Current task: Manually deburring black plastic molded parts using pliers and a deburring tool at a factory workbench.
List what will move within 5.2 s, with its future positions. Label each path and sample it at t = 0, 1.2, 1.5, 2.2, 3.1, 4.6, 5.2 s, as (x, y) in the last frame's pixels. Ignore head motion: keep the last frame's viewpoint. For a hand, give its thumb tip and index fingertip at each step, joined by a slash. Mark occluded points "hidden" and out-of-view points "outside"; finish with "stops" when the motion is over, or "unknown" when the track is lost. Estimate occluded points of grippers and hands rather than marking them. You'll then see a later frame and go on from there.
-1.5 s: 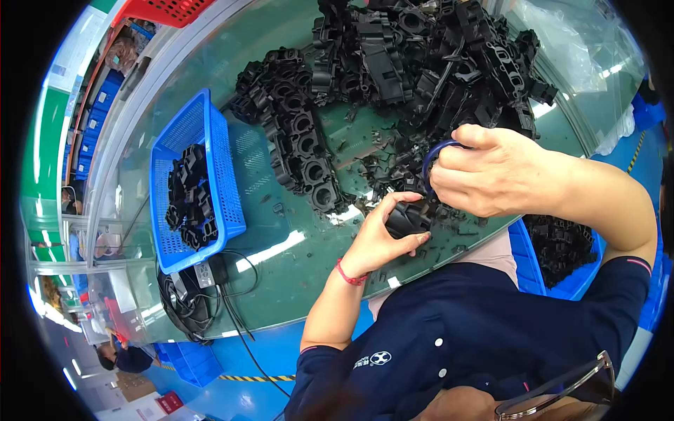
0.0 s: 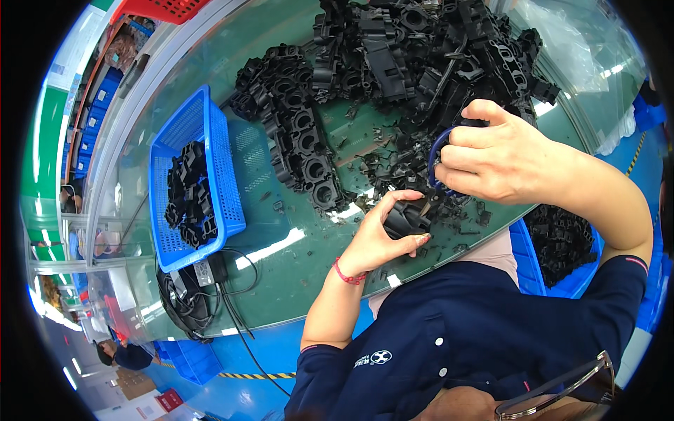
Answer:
black plastic molded part: (406, 220) (387, 179) (397, 188) (392, 198) (395, 196) (401, 198) (371, 177)
blue-handled scissors: (439, 174) (468, 202) hidden hidden (490, 186) stops
left hand: (425, 241)/(418, 197) (408, 202)/(378, 162) (416, 210)/(386, 168) (414, 214)/(391, 170) (414, 210)/(380, 165) (413, 212)/(388, 174) (407, 218)/(342, 165)
right hand: (462, 179)/(449, 171) (467, 199)/(467, 187) (422, 187)/(415, 175) (419, 200)/(419, 189) (415, 181)/(416, 171) (409, 163)/(409, 154) (412, 194)/(403, 144)

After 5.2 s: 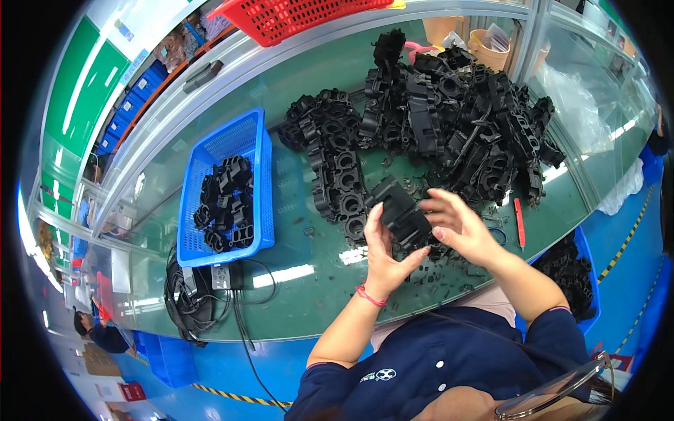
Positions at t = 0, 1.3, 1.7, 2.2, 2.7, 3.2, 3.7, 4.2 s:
black plastic molded part: (401, 215) (431, 237) (429, 248) (432, 249) (434, 247) (430, 248) (422, 238) (421, 237)
left hand: (426, 253)/(379, 202) (419, 248)/(420, 242) (357, 217)/(378, 229) (427, 246)/(437, 245) (431, 258)/(427, 251) (436, 266)/(418, 259) (429, 252)/(409, 245) (430, 251)/(414, 243)
right hand: (434, 231)/(430, 192) (447, 247)/(447, 229) (448, 241)/(447, 237) (451, 240)/(446, 234) (453, 230)/(440, 213) (435, 237)/(428, 234) (450, 230)/(445, 230) (444, 239)/(442, 237)

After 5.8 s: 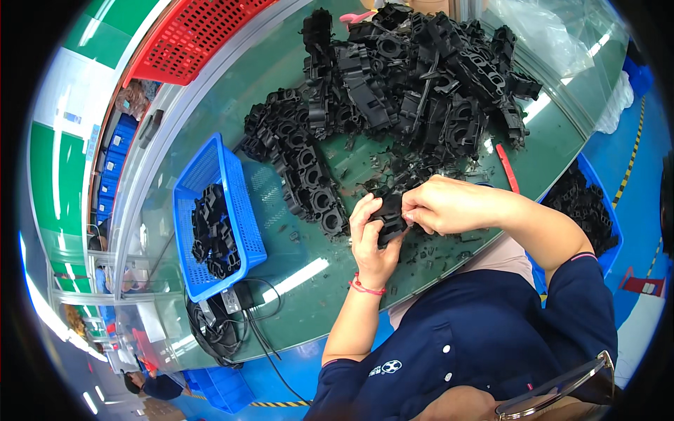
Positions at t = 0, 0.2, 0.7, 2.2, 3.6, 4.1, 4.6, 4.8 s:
black plastic molded part: (390, 216) (391, 215) (393, 215) (403, 217) (411, 237) (414, 243) stops
blue-handled scissors: (482, 190) (482, 190) (482, 190) (474, 198) (434, 191) (432, 197) stops
left hand: (405, 224)/(384, 225) (406, 225)/(386, 226) (404, 223)/(384, 225) (414, 230)/(391, 226) (407, 246)/(409, 240) (399, 248)/(417, 236) (398, 246)/(422, 232) (396, 246)/(422, 231)
right hand: (413, 217)/(417, 221) (416, 218)/(420, 223) (416, 201)/(419, 198) (493, 207)/(482, 192) (457, 188)/(440, 182) (456, 191)/(438, 187) stops

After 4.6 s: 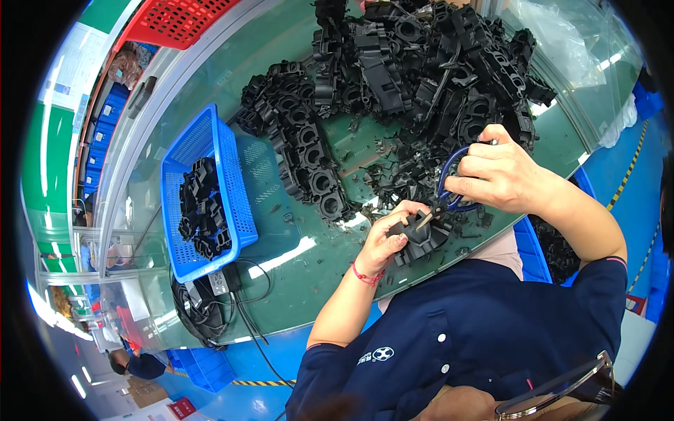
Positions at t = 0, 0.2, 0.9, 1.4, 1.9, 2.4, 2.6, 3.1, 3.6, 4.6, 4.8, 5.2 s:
left hand: (403, 239)/(426, 225) (402, 239)/(426, 224) (404, 241)/(424, 225) (402, 239)/(428, 224) (403, 236)/(424, 233) (402, 238)/(416, 236) (401, 240)/(427, 221) (405, 240)/(416, 239) (401, 239)/(425, 224) stops
right hand: (468, 188)/(454, 184) (466, 191)/(453, 184) (462, 205)/(450, 185) (462, 205)/(448, 187) (459, 202)/(448, 184) (463, 205)/(453, 179) (462, 206)/(451, 182) (463, 204)/(451, 186) (462, 206)/(453, 184) stops

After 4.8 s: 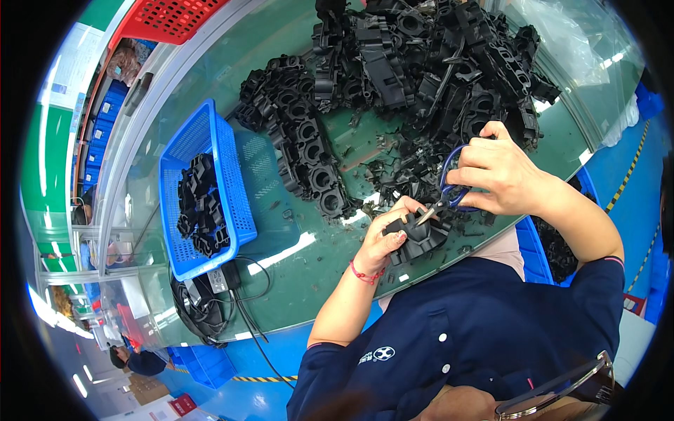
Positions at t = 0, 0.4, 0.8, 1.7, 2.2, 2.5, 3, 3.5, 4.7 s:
black plastic molded part: (418, 234) (418, 234) (418, 235) (418, 213) (419, 218) (415, 220) (423, 226) (420, 226) (417, 229)
blue-handled scissors: (448, 193) (445, 195) (445, 196) (474, 207) hidden hidden hidden hidden hidden
left hand: (402, 238)/(430, 218) (403, 238)/(429, 217) (403, 236)/(428, 221) (423, 227)/(402, 221) (423, 228)/(409, 224) (426, 235)/(413, 226) (416, 234)/(425, 216) (411, 232)/(426, 214) (424, 225)/(430, 210)
right hand: (465, 204)/(457, 182) (462, 205)/(454, 185) (460, 204)/(453, 186) (485, 215)/(488, 201) (440, 214)/(441, 205) (433, 220)/(437, 208) (438, 206)/(432, 198) (435, 208)/(430, 201) (439, 223)/(439, 212)

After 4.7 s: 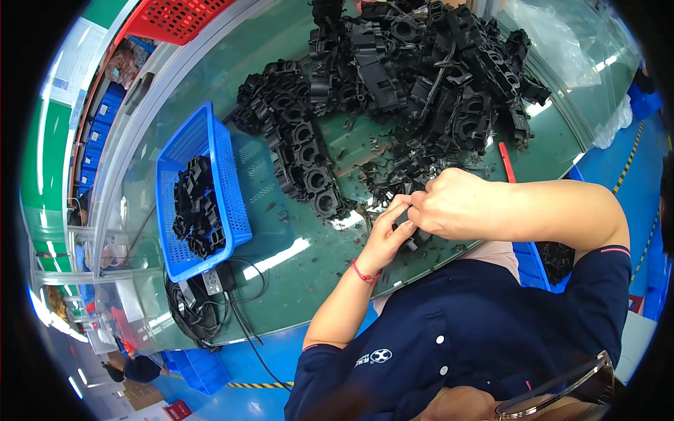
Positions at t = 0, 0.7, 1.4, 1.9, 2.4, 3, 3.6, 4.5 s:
black plastic molded part: (411, 227) (417, 219) (414, 211) (411, 205) (402, 202) (402, 207) (404, 217) (401, 193)
left hand: (417, 224)/(423, 210) (412, 220)/(422, 212) (415, 225)/(413, 211) (410, 222)/(406, 209) (406, 215)/(395, 207) (412, 217)/(396, 211) (418, 223)/(408, 212) (393, 210)/(401, 187)
right hand: (432, 221)/(431, 210) (433, 179)/(443, 176) (432, 192)/(433, 188) (435, 191)/(438, 189) (432, 216)/(404, 207) (422, 207)/(426, 200) (427, 215)/(428, 206) (423, 194)/(419, 152)

